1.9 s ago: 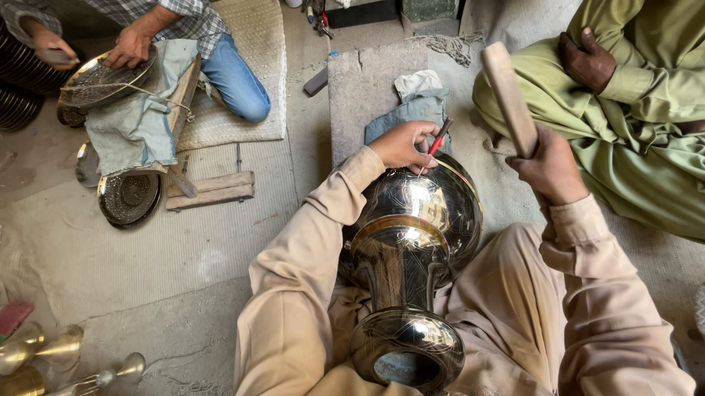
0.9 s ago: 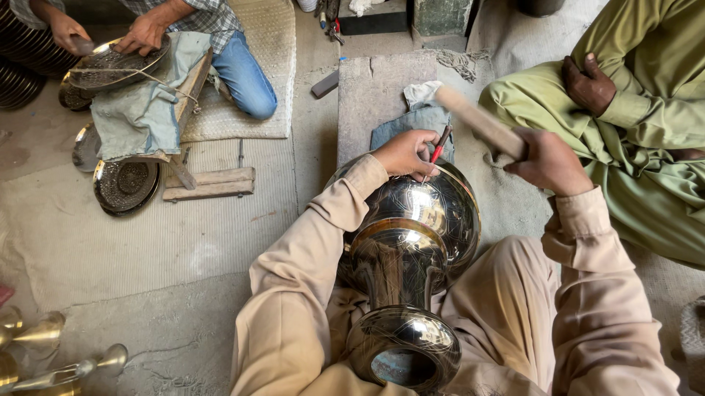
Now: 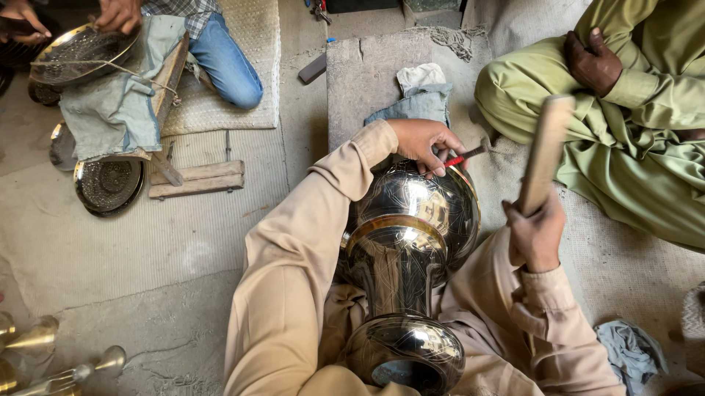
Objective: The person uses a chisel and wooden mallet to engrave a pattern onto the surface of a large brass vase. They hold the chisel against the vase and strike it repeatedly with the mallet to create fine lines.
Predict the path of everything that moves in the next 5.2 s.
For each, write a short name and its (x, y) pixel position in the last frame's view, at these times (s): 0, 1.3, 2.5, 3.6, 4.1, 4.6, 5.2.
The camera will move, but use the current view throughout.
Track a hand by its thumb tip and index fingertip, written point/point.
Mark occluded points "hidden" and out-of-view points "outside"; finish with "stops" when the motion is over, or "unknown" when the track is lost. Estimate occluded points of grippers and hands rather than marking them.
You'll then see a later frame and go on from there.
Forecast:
red-banded metal chisel: (460, 158) (458, 167) (452, 159) (392, 141) (386, 150) (387, 154) (405, 136)
wooden stick mallet: (543, 160) (539, 186) (508, 180) (472, 103) (455, 99) (447, 100) (486, 100)
left hand: (447, 183)/(476, 171) (443, 189)/(470, 185) (439, 180)/(468, 171) (412, 151)/(399, 139) (406, 157)/(387, 153) (406, 160)/(389, 155) (421, 146)/(411, 131)
right hand: (501, 207)/(522, 188) (491, 220)/(510, 204) (505, 220)/(524, 197) (480, 102)/(456, 87) (477, 98)/(425, 78) (449, 99)/(401, 79) (484, 102)/(460, 78)

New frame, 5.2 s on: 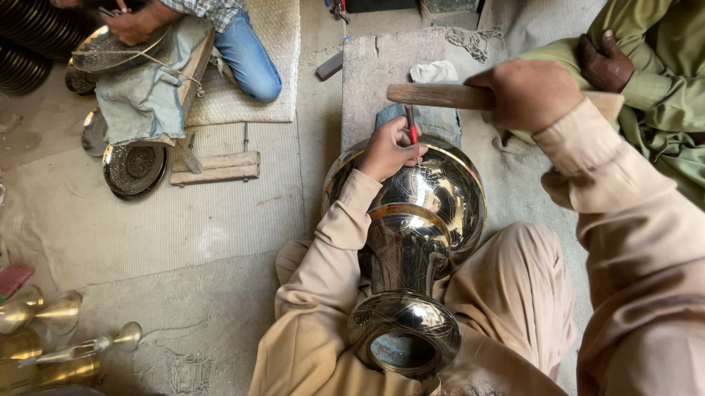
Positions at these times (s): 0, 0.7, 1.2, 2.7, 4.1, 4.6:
red-banded metal chisel: (413, 132) (413, 137) (398, 144) (462, 161) (460, 173) (458, 156)
wooden stick mallet: (490, 99) (502, 106) (488, 106) (508, 164) (513, 197) (524, 184)
left hand: (428, 142)/(419, 127) (425, 152)/(419, 132) (418, 152)/(403, 144) (446, 180)/(468, 176) (440, 188)/(470, 185) (443, 176)/(472, 168)
right hand: (489, 101)/(466, 77) (493, 107)/(481, 76) (477, 103)/(452, 97) (510, 200)/(536, 163) (498, 226)/(523, 199) (506, 221)/(530, 190)

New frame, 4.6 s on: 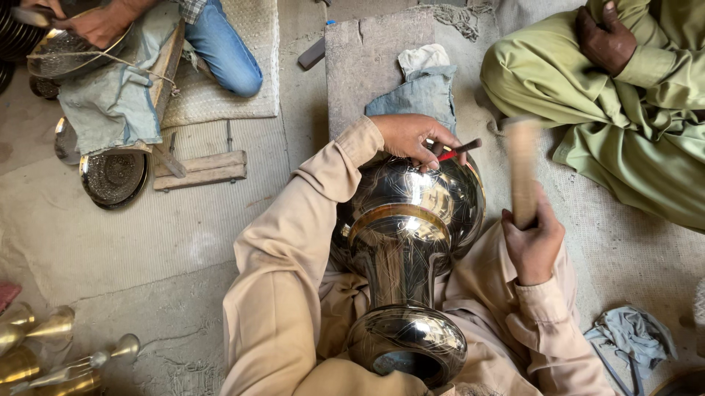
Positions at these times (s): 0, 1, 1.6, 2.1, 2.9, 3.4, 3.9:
red-banded metal chisel: (453, 153) (413, 126) (402, 128) (416, 125) (457, 146) (459, 165) (460, 147)
wooden stick mallet: (522, 176) (489, 83) (465, 71) (491, 67) (498, 181) (554, 187) (547, 164)
left hand: (437, 175)/(468, 165) (427, 147)/(422, 128) (417, 142)/(404, 124) (427, 144)/(423, 125) (445, 169)/(475, 152) (436, 181)/(470, 179) (444, 169)/(465, 159)
right hand: (505, 215)/(529, 182) (493, 101)/(491, 61) (485, 101)/(475, 59) (489, 81)/(479, 55) (489, 227)/(513, 190) (510, 212)/(545, 191) (502, 205)/(526, 182)

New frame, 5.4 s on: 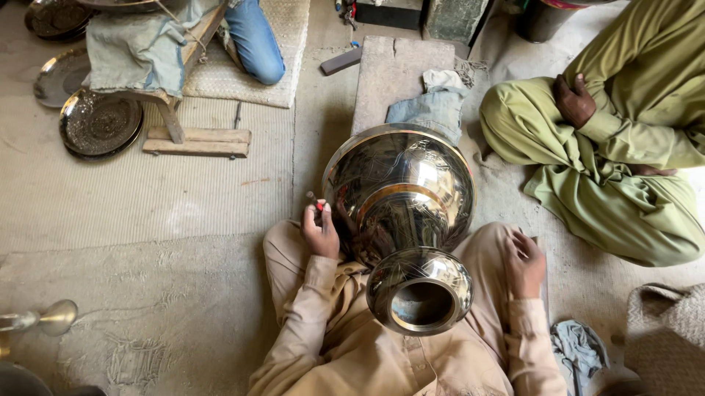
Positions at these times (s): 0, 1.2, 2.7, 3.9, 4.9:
red-banded metal chisel: (318, 204) (356, 194) (405, 133) (422, 143) (428, 149)
wooden stick mallet: (530, 244) (540, 262) (482, 100) (498, 125) (513, 115)
left hand: (327, 203)/(325, 200) (375, 204)/(363, 191) (417, 147)/(410, 126) (423, 162)/(425, 133) (426, 170)/(436, 148)
right hand: (505, 236)/(512, 226) (541, 262)/(553, 254) (480, 101)/(467, 78) (515, 129)/(506, 106) (510, 162)/(524, 131)

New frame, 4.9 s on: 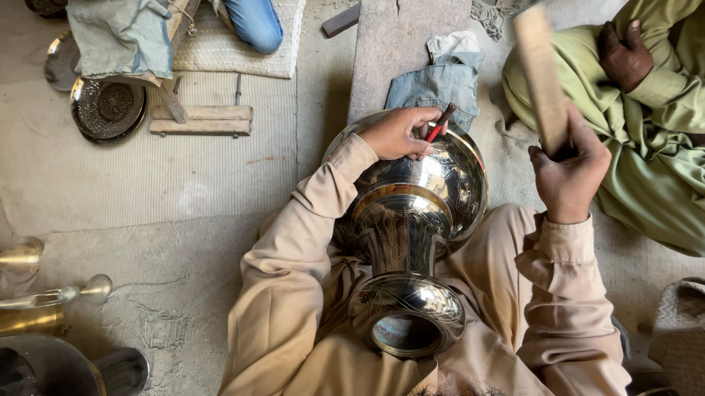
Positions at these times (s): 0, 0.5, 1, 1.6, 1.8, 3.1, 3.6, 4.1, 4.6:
red-banded metal chisel: (437, 128) (439, 129) (387, 147) (385, 148) (386, 148) (395, 143) (400, 137) (408, 133) (414, 134)
wooden stick mallet: (543, 86) (511, 137) (495, 151) (447, 107) (456, 112) (469, 105) (490, 104) (510, 102) (516, 112)
left hand: (435, 153)/(448, 126) (435, 146)/(446, 119) (408, 149)/(392, 143) (405, 148)/(389, 145) (406, 148)/(393, 146) (415, 146)/(402, 143) (416, 144)/(403, 139) (425, 146)/(412, 136) (430, 146)/(417, 134)
right hand: (536, 145)/(555, 107) (534, 163)/(532, 127) (516, 168)/(501, 139) (467, 113)/(427, 84) (447, 121)/(405, 97) (462, 109)/(422, 83) (483, 99)/(442, 76) (503, 97)/(466, 72) (524, 109)/(486, 90)

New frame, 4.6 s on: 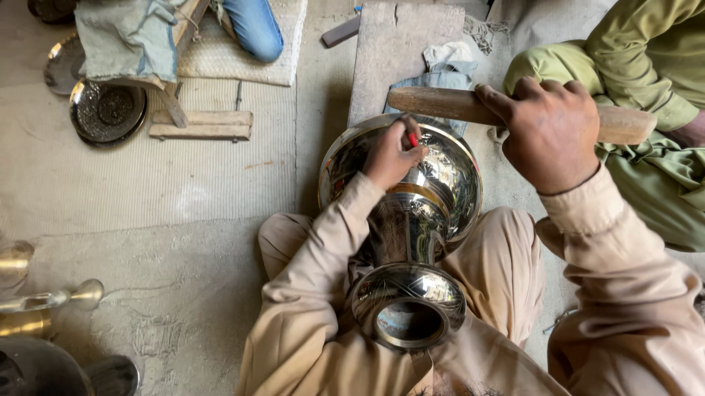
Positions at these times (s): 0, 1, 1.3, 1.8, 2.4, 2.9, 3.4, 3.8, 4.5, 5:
red-banded metal chisel: (412, 136) (398, 137) (408, 131) (438, 132) (456, 157) (453, 148) (417, 131) (393, 148) (388, 149) (389, 153)
wooden stick mallet: (509, 112) (481, 98) (511, 108) (527, 142) (488, 201) (517, 172) (518, 125) (461, 118) (470, 119) (435, 123)
left hand: (427, 148)/(415, 136) (414, 147)/(400, 137) (420, 145)/(411, 128) (436, 152)/(444, 126) (436, 174)/(464, 167) (439, 165)/(454, 154) (426, 148)/(421, 135) (410, 152)/(396, 147) stops
right hand: (516, 110)/(481, 92) (496, 99)/(458, 74) (508, 104)/(487, 76) (552, 146)/(542, 122) (493, 240)/(516, 209) (522, 209)/(540, 183) (544, 125)/(517, 94) (479, 128)/(451, 96) (472, 121)/(442, 94) (441, 127)/(407, 94)

